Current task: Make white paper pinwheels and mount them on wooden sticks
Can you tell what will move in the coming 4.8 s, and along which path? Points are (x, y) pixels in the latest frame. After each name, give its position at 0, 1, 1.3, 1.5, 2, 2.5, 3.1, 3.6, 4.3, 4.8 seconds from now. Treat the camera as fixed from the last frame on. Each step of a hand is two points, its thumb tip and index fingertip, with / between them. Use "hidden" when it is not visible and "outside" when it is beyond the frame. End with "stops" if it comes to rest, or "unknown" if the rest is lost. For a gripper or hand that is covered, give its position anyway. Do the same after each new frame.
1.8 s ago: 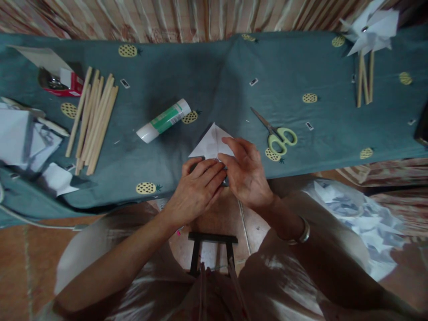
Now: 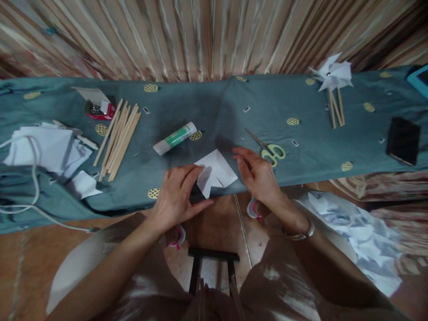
white paper pinwheel: (215, 173) (205, 162) (205, 161) (204, 162) (205, 162) (204, 162) (204, 163) (202, 169) (197, 168) (197, 167)
left hand: (211, 198)/(205, 170) (182, 168)/(190, 164) (196, 179)/(202, 171) (201, 180)/(207, 176) (205, 177)/(209, 177) (207, 178)/(209, 177) (210, 179)/(212, 178) (203, 192)/(209, 186) stops
right hand: (240, 159)/(231, 150) (226, 185)/(213, 168) (217, 186)/(209, 169) (214, 185)/(205, 168) (214, 184)/(204, 170) (214, 180)/(209, 172) (218, 181)/(212, 178) (215, 178)/(214, 181) (208, 170)/(207, 173) (207, 169)/(206, 173)

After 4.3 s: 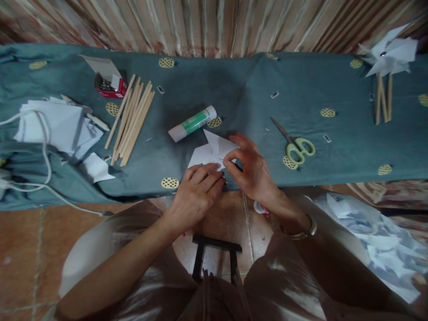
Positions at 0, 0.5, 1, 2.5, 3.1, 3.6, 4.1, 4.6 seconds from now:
right hand: (227, 161)/(225, 165) (226, 160)/(224, 164) (226, 160)/(225, 163) (226, 158)/(224, 163) (224, 160)/(220, 160) (223, 164)/(213, 165) (220, 165)/(211, 165) (234, 147)/(228, 133)

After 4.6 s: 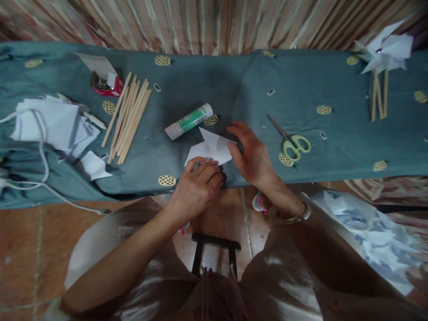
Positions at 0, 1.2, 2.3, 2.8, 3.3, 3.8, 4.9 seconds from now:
white paper pinwheel: (210, 154) (240, 158) stops
left hand: (222, 180)/(224, 179) (237, 182)/(242, 174) (239, 178)/(240, 177) (239, 180)/(240, 179) (240, 180)/(241, 180) (233, 172)/(239, 165) (230, 163)/(238, 160)
right hand: (230, 145)/(224, 131) (252, 165)/(259, 161) (254, 174)/(248, 177) (250, 161)/(244, 165) (246, 160)/(240, 162) stops

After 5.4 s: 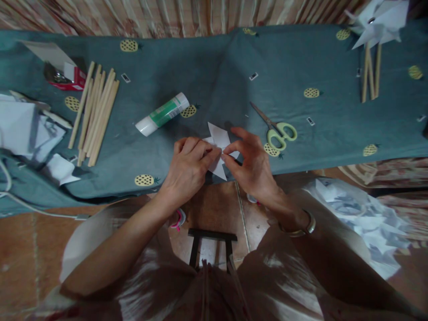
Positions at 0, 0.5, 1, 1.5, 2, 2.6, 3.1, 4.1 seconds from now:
white paper pinwheel: (219, 152) (218, 151) (218, 151) (219, 151) (220, 149) (220, 150) (218, 147) (210, 141)
left hand: (213, 159)/(221, 153) (215, 158)/(222, 153) (213, 160)/(222, 153) (218, 156)/(225, 156) (209, 154)/(222, 153) (200, 151)/(220, 147) (199, 159)/(208, 153) (215, 147)/(214, 151)
right hand: (224, 154)/(222, 156) (224, 155)/(224, 156) (234, 152)/(228, 150) (232, 146)/(225, 145) (231, 153)/(225, 152) (227, 163)/(226, 157) (231, 152)/(230, 155) (224, 160)/(223, 163)

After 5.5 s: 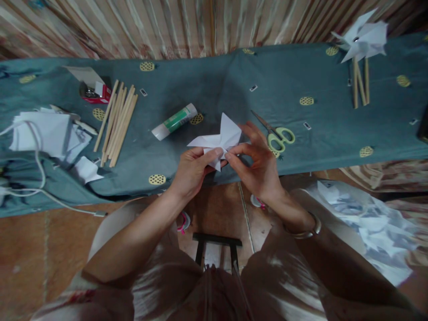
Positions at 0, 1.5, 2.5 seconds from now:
white paper pinwheel: (221, 146) (204, 134) (187, 129)
left hand: (228, 148)/(222, 155) (207, 137)/(208, 140) (190, 134)/(190, 133)
right hand: (228, 155)/(228, 161) (218, 132)/(220, 126) (192, 131)/(196, 135)

